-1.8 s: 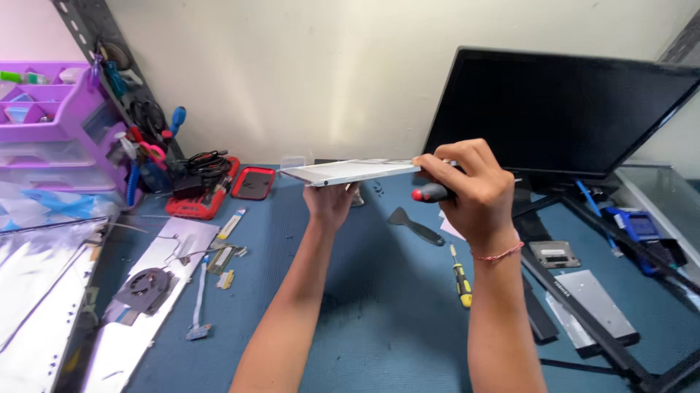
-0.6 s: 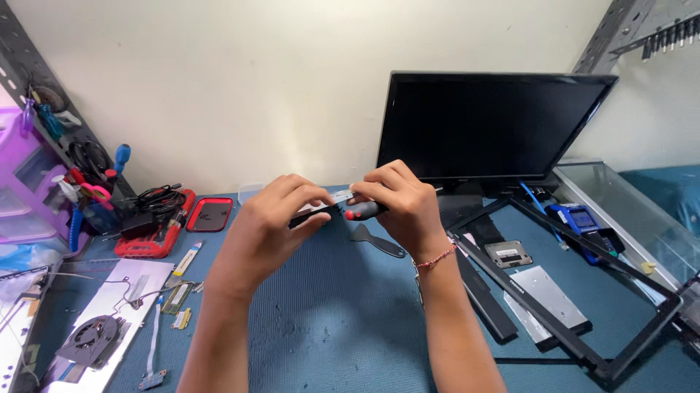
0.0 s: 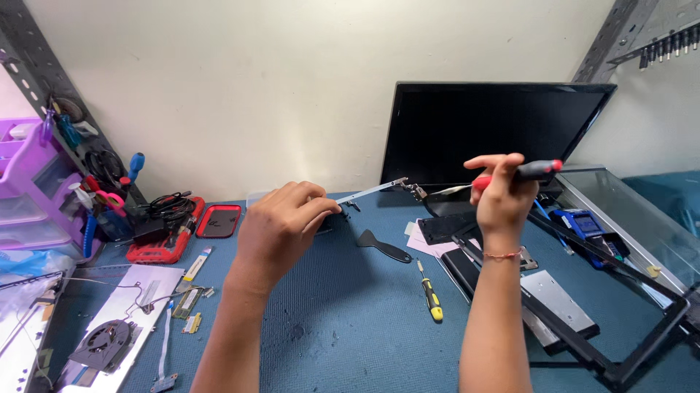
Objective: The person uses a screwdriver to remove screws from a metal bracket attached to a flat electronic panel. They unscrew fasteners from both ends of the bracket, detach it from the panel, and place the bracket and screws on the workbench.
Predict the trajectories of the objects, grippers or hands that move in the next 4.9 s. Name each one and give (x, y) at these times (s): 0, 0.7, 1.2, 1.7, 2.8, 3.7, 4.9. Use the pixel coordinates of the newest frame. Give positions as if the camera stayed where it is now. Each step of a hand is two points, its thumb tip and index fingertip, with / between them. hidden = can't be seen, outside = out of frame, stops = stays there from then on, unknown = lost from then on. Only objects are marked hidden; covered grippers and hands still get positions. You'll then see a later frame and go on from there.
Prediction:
red and black screwdriver: (505, 178) (471, 173) (451, 169) (449, 172) (446, 180) (437, 189) (441, 184)
right hand: (519, 152)/(466, 169) (447, 179)/(443, 177) (431, 174)/(425, 168) (423, 177)/(430, 170) (447, 190)/(472, 152) (446, 198)/(466, 180) (454, 203)/(467, 168)

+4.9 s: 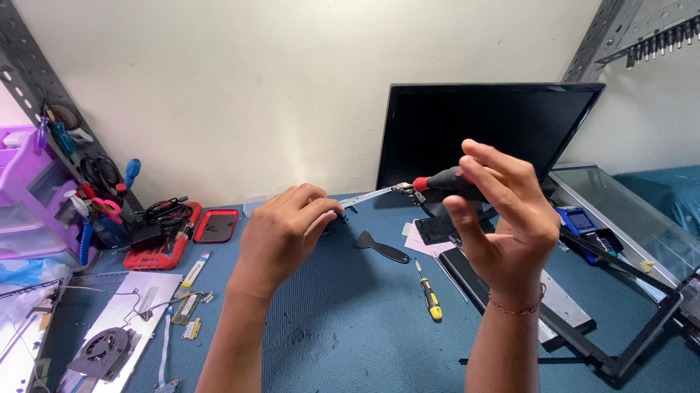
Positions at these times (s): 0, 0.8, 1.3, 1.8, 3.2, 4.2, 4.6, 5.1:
right hand: (451, 199)/(463, 165) (459, 181)/(482, 171) (459, 188)/(476, 176) (449, 189)/(472, 172) (479, 174)/(492, 148) (468, 176)/(480, 154) (466, 174)/(478, 159) (467, 179)/(486, 146)

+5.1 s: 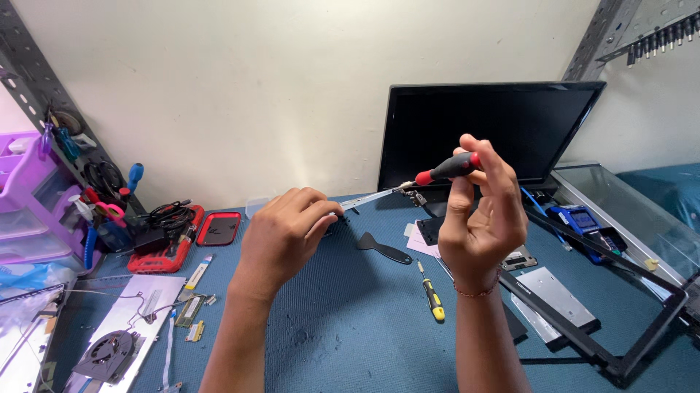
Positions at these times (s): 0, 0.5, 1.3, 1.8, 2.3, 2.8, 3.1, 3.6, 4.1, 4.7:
flat laptop display panel: (350, 205) (349, 205) (346, 206) (348, 206) (334, 202) (301, 202) (295, 202) (292, 208) (290, 209) (277, 213)
red and black screwdriver: (440, 172) (453, 173) (427, 178) (396, 186) (395, 190) (333, 178) (309, 186) (305, 192) (295, 204) (266, 216)
thin metal hinge bracket: (370, 198) (369, 197) (362, 199) (358, 201) (353, 192) (314, 190) (301, 197) (299, 202) (335, 187) (349, 184)
left hand: (332, 214)/(336, 212) (332, 213)/(336, 212) (335, 209)/(335, 208) (343, 217)/(340, 210) (305, 213)/(311, 182) (299, 200)/(276, 189) (310, 201)/(287, 195) (307, 202)/(290, 201) (304, 202)/(289, 201) (298, 200)/(287, 201)
right hand: (465, 180)/(483, 147) (471, 177)/(508, 148) (459, 170)/(489, 137) (421, 181)/(442, 145) (424, 187)/(447, 160) (359, 181)/(396, 144) (332, 192)/(371, 166) (325, 194)/(360, 164) (297, 209)/(342, 186) (276, 225)/(288, 203)

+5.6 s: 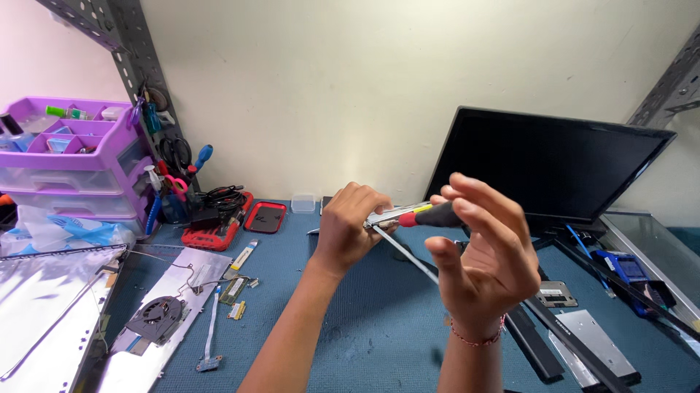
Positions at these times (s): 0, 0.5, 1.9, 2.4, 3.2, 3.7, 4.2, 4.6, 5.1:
flat laptop display panel: (402, 211) (409, 209) (412, 203) (412, 203) (412, 203) (410, 204) (410, 201) stops
red and black screwdriver: (421, 218) (418, 221) (416, 223) (415, 223) (422, 214) (439, 207) (403, 237) (404, 237) (419, 236)
thin metal hinge bracket: (409, 254) (393, 279) (395, 273) (393, 270) (393, 268) (392, 266) (396, 269) (416, 286) (420, 279)
left hand: (399, 214)/(385, 211) (397, 219)/(380, 212) (391, 217)/(364, 212) (397, 211)/(365, 214) (401, 216)/(363, 214) (404, 212)/(358, 216) (390, 212)/(357, 218) (392, 208)/(359, 213) (390, 211)/(364, 198)
right hand: (435, 242)/(460, 205) (434, 236)/(459, 216) (416, 237)/(454, 227) (420, 226)/(451, 226) (427, 220)/(468, 206) (469, 213)/(502, 189) (390, 246)/(387, 244) (385, 245)/(381, 249) (397, 243)/(391, 246)

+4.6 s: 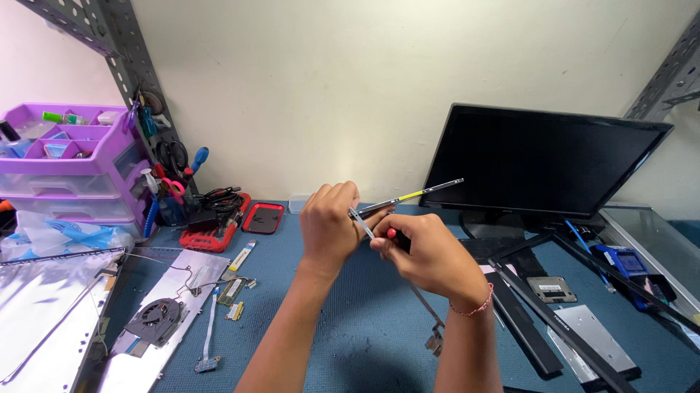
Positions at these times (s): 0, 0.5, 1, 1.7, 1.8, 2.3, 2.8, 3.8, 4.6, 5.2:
red and black screwdriver: (398, 236) (412, 235) (422, 231) (477, 232) (461, 246) (412, 315) (407, 333) (455, 304) (422, 314) (438, 277)
thin metal hinge bracket: (410, 284) (416, 276) (396, 228) (411, 299) (410, 294) (409, 286) (406, 290) (406, 301) (400, 321) (403, 315)
left hand: (385, 207)/(353, 212) (384, 210)/(358, 197) (387, 207)/(387, 203) (371, 198)/(387, 194) (367, 198)/(388, 193) (369, 195)/(386, 189) (368, 200)/(386, 193) (388, 199)/(392, 188) (393, 206)/(391, 186) (378, 194)/(374, 188)
right hand: (378, 244)/(375, 247) (390, 242)/(385, 245) (398, 238)/(396, 241) (466, 241)/(450, 208) (450, 226)/(460, 201) (424, 315)/(421, 303) (416, 319)/(409, 321) (402, 322)/(440, 323) (410, 338)/(426, 326) (420, 292)/(430, 294)

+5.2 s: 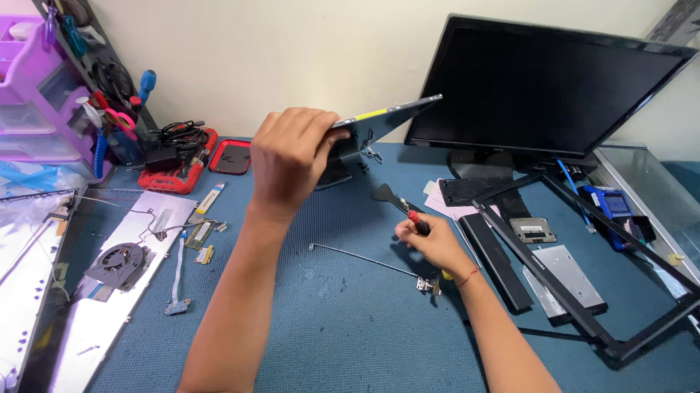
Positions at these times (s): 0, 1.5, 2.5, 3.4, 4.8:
flat laptop display panel: (374, 126) (383, 120) (343, 144) stops
red and black screwdriver: (416, 221) (364, 118) (353, 133) stops
left hand: (344, 127)/(338, 119) (356, 135)/(347, 118) (303, 99)/(308, 91) (294, 96)/(298, 98) (306, 105)/(315, 102)
right hand: (396, 236)/(406, 237) (361, 139)/(368, 104) (355, 150)/(354, 125) stops

